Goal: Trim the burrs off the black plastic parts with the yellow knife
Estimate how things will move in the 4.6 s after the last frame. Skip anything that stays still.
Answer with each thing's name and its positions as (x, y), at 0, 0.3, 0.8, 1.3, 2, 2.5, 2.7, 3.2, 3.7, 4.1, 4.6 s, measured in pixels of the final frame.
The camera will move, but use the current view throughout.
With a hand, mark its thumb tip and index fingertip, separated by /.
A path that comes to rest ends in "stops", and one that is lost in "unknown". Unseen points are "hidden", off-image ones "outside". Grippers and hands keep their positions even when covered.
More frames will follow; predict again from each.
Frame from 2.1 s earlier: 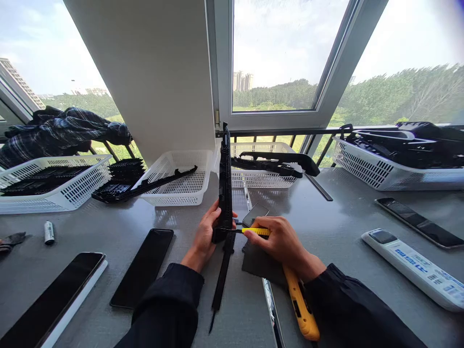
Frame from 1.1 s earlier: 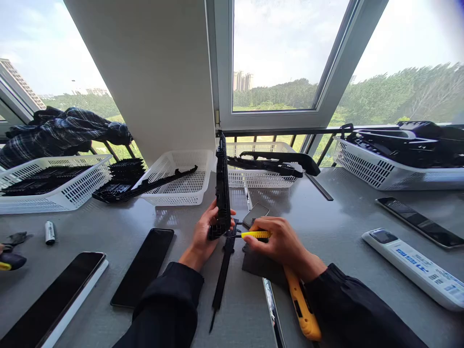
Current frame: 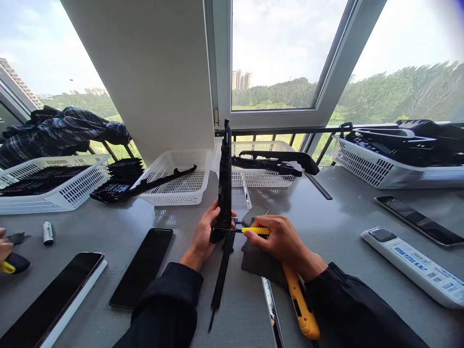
long black plastic part: (225, 188) (223, 188) (222, 187) (219, 188) (216, 187) (214, 188) (220, 188) (223, 187) (223, 187) (223, 187) (216, 187)

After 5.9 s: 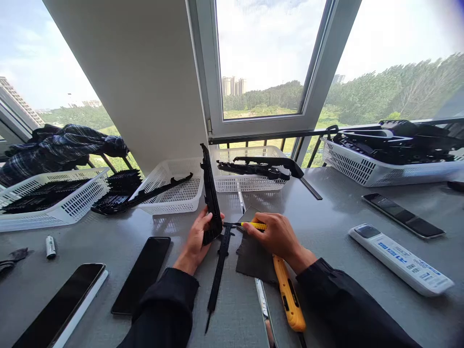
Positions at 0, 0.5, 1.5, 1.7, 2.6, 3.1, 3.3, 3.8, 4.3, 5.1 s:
long black plastic part: (210, 194) (212, 195) (214, 195) (211, 193) (213, 199) (213, 199) (217, 200) (232, 206) stops
yellow utility knife: (253, 225) (253, 228) (254, 225) (253, 227) (253, 223) (253, 222) (255, 219) (261, 212) (259, 217) (257, 221)
left hand: (214, 212)/(215, 206) (215, 213)/(216, 206) (218, 214)/(219, 207) (216, 213)/(217, 207) (226, 218)/(216, 199) (225, 218)/(216, 202) (228, 222)/(221, 205) (228, 234)/(233, 213) stops
right hand: (243, 222)/(255, 231) (240, 226)/(254, 234) (242, 221)/(258, 232) (242, 223)/(257, 233) (243, 218)/(256, 233) (242, 219)/(256, 232) (245, 216)/(258, 230) (254, 208)/(266, 223) (251, 213)/(262, 225) (246, 219)/(258, 227)

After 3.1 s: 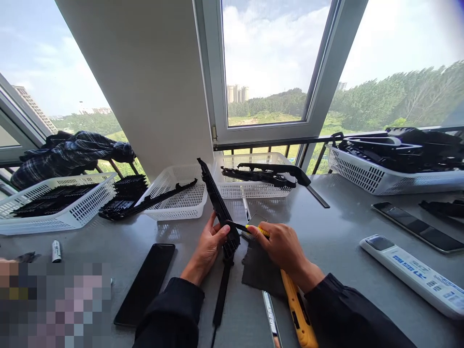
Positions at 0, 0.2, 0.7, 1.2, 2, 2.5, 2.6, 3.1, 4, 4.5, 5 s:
long black plastic part: (218, 205) (223, 207) (238, 213) (237, 212) (238, 213) (234, 211) (231, 211) (231, 212) (229, 226) stops
yellow utility knife: (259, 230) (261, 227) (268, 220) (265, 225) (263, 229) (269, 222) (264, 226) (264, 229) (265, 227) (269, 223) (265, 226)
left hand: (231, 225)/(221, 209) (233, 229)/(226, 211) (234, 242)/(238, 220) (234, 243)/(238, 221) (235, 244)/(239, 221) (233, 239)/(234, 218) (231, 235)/(230, 217) (231, 235)/(229, 216) (231, 226)/(234, 225) stops
right hand: (248, 226)/(262, 240) (251, 224)/(264, 238) (260, 216)/(272, 231) (257, 221)/(268, 234) (252, 227)/(264, 236) (259, 218)/(268, 231) (254, 223)/(266, 235) (253, 225)/(266, 236) (255, 222)/(266, 234) (259, 219)/(269, 232) (256, 223)/(267, 234)

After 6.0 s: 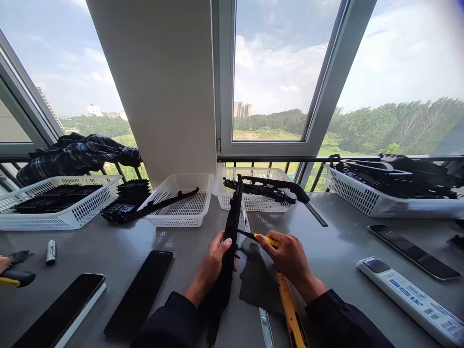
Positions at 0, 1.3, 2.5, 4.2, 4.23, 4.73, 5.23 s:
long black plastic part: (230, 240) (237, 249) (238, 250) (244, 243) stops
left hand: (232, 236)/(235, 240) (237, 232)/(237, 241) (239, 232)/(239, 241) (237, 225)/(242, 229) (237, 226)/(242, 227) (235, 229)/(239, 229) (230, 224)/(237, 225)

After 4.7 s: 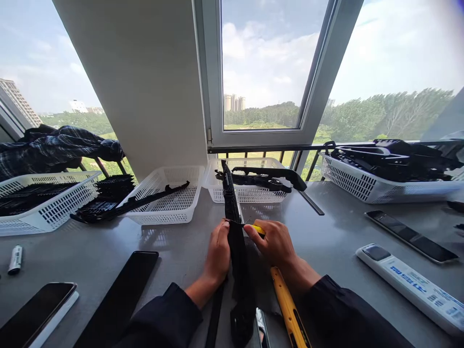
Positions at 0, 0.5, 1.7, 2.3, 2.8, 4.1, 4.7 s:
long black plastic part: (237, 242) (238, 238) hidden (242, 254) (247, 254) (245, 264) (246, 263)
yellow utility knife: (255, 228) (253, 228) (255, 228) (263, 221) (257, 219) hidden hidden
right hand: (244, 224)/(258, 241) (241, 223)/(257, 242) (243, 221)/(259, 241) (251, 214)/(267, 233) (249, 218)/(257, 229) (247, 222)/(256, 240) (243, 226)/(254, 244)

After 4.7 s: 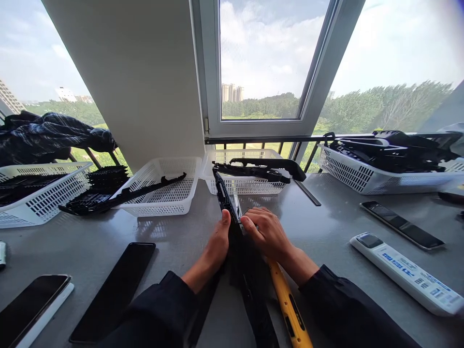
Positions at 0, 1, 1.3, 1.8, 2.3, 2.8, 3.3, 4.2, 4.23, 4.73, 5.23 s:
long black plastic part: (243, 252) (253, 256) (252, 257) (253, 257) (254, 258) (258, 262) (258, 262) (255, 258) (256, 258) (238, 268) (229, 281)
left hand: (228, 209)/(237, 231) (248, 224)/(238, 242) (248, 223)/(240, 241) (247, 223)/(240, 240) (249, 226)/(240, 243) (255, 231)/(240, 248) (255, 230)/(240, 248) (243, 217)/(251, 236) (243, 216)/(251, 236) (245, 213)/(252, 230) (256, 227)/(262, 243)
right hand: (240, 216)/(251, 234) (248, 211)/(260, 228) (246, 213)/(257, 230) (246, 211)/(259, 228) (247, 210)/(258, 228) (248, 211)/(259, 228) (248, 212)/(261, 229) (252, 207)/(260, 227) (251, 207)/(260, 227) (261, 209)/(262, 218) (259, 214)/(264, 226)

